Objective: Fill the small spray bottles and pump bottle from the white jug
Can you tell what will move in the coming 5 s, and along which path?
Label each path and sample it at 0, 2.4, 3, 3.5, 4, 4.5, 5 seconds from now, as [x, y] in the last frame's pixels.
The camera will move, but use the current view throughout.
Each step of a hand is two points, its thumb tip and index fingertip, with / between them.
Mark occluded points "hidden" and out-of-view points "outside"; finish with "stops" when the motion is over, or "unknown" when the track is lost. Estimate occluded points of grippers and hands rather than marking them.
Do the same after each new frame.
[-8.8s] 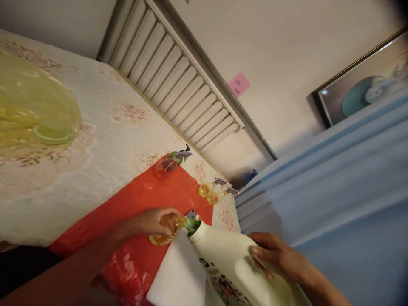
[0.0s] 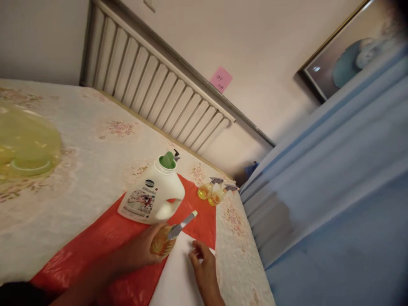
small yellow spray bottle: [163, 241] [215, 203] [216, 204] stops
gray trigger spray head: [180, 226] [225, 190] [229, 193] stops
left hand: [166, 254]/[174, 224] [221, 208]/[217, 197] [221, 212]/[215, 196] [197, 235]/[196, 230] [182, 272]/[191, 254] [182, 274]/[191, 255] [179, 274]/[190, 256]

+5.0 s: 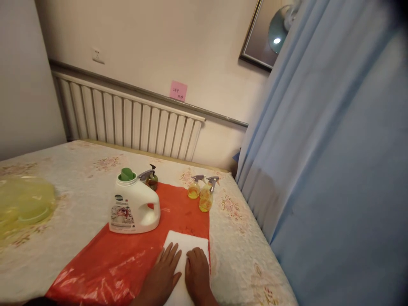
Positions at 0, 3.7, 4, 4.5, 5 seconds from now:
clear pink spray bottle: [144, 178] [158, 234] [159, 238] stops
left hand: [175, 269]/[182, 251] [144, 232]/[158, 225] [144, 229]/[160, 230] [143, 226]/[161, 230] [142, 230]/[157, 230]
right hand: [193, 260]/[186, 261] [175, 219]/[175, 220] [172, 228]/[171, 228] [173, 226]/[172, 208] [170, 226]/[177, 224]

